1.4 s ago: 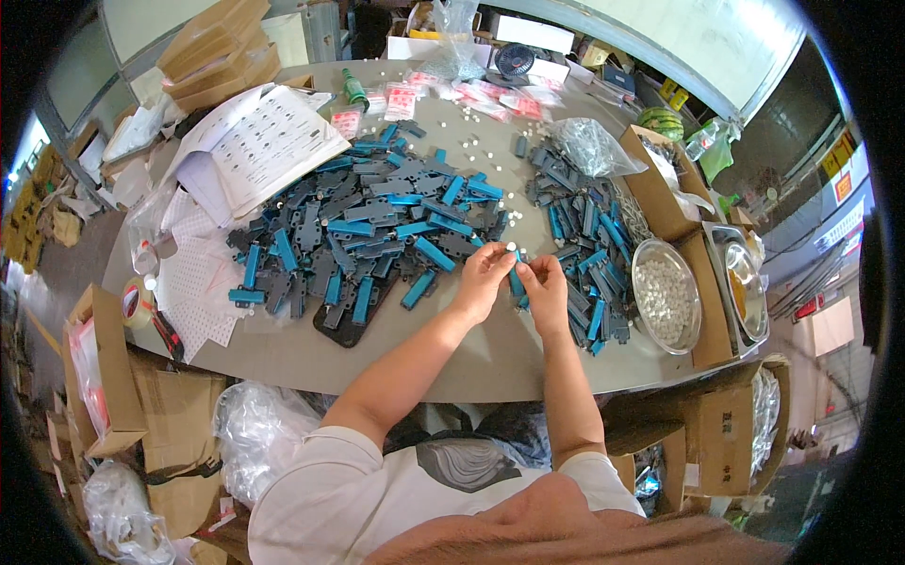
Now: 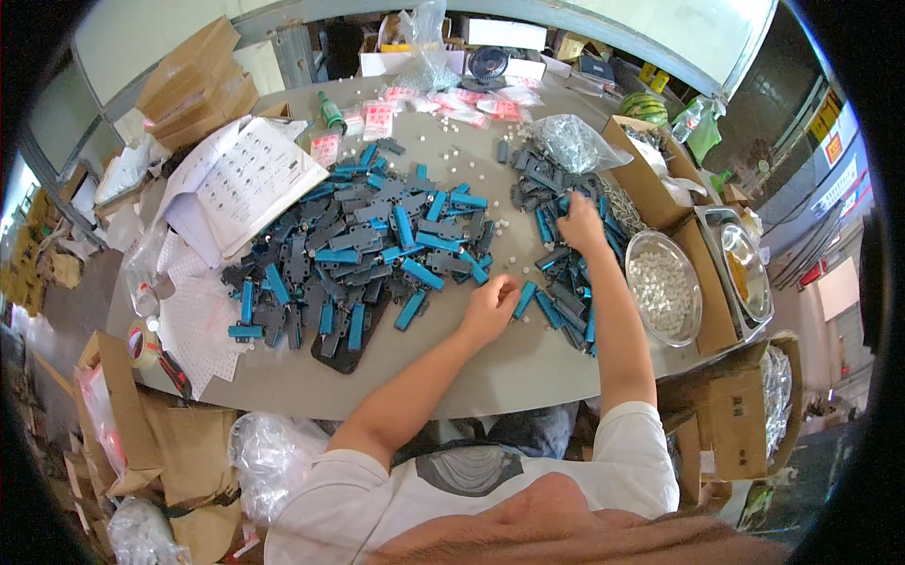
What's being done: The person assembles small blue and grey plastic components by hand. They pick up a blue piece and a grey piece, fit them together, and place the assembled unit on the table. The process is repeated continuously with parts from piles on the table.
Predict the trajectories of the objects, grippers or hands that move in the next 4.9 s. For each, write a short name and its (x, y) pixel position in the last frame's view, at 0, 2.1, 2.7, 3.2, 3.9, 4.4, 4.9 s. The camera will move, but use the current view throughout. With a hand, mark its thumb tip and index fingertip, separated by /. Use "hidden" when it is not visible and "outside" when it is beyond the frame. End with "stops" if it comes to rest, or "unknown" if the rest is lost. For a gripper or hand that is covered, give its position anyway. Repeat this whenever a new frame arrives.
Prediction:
blue and grey plastic component: (523, 299) (523, 299) (515, 302) (565, 291) (607, 287) (597, 284) (599, 331)
blue and grey plastic component: hidden (508, 403) (403, 235) hidden hidden hidden hidden
left hand: (517, 292)/(514, 287) (501, 403)/(506, 390) (413, 243)/(402, 232) (514, 206)/(513, 198) (516, 252)/(507, 234) (514, 270)/(509, 264) (529, 318)/(528, 308)
right hand: (568, 216)/(569, 203) (509, 419)/(513, 416) (522, 304)/(513, 297) (559, 309)/(561, 287) (600, 304)/(595, 283) (592, 294)/(586, 276) (585, 316)/(587, 301)

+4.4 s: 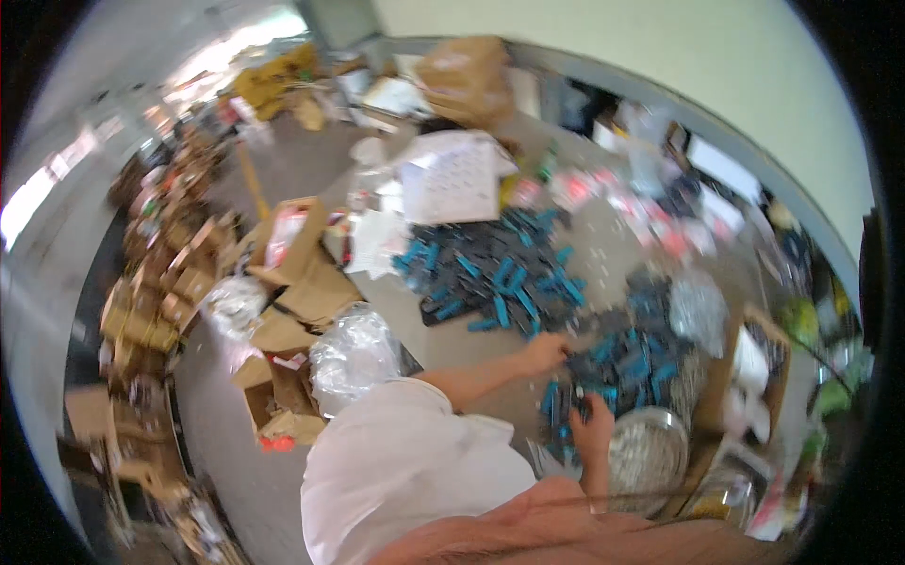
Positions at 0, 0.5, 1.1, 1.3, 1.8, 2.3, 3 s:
blue and grey plastic component: (581, 407) (559, 432) (559, 422) (566, 413) (562, 392) (549, 384) (522, 351)
left hand: (565, 358)/(567, 353) (545, 394)/(550, 387) (556, 378)/(564, 374) (552, 383)/(559, 380) (542, 386)/(552, 372) (543, 393)/(559, 384) (519, 348)/(524, 350)
right hand: (575, 410)/(585, 398) (564, 421)/(580, 417) (553, 422)/(566, 421) (557, 419)/(564, 415) (553, 403)/(560, 395) (542, 402)/(554, 405) (519, 379)/(522, 386)

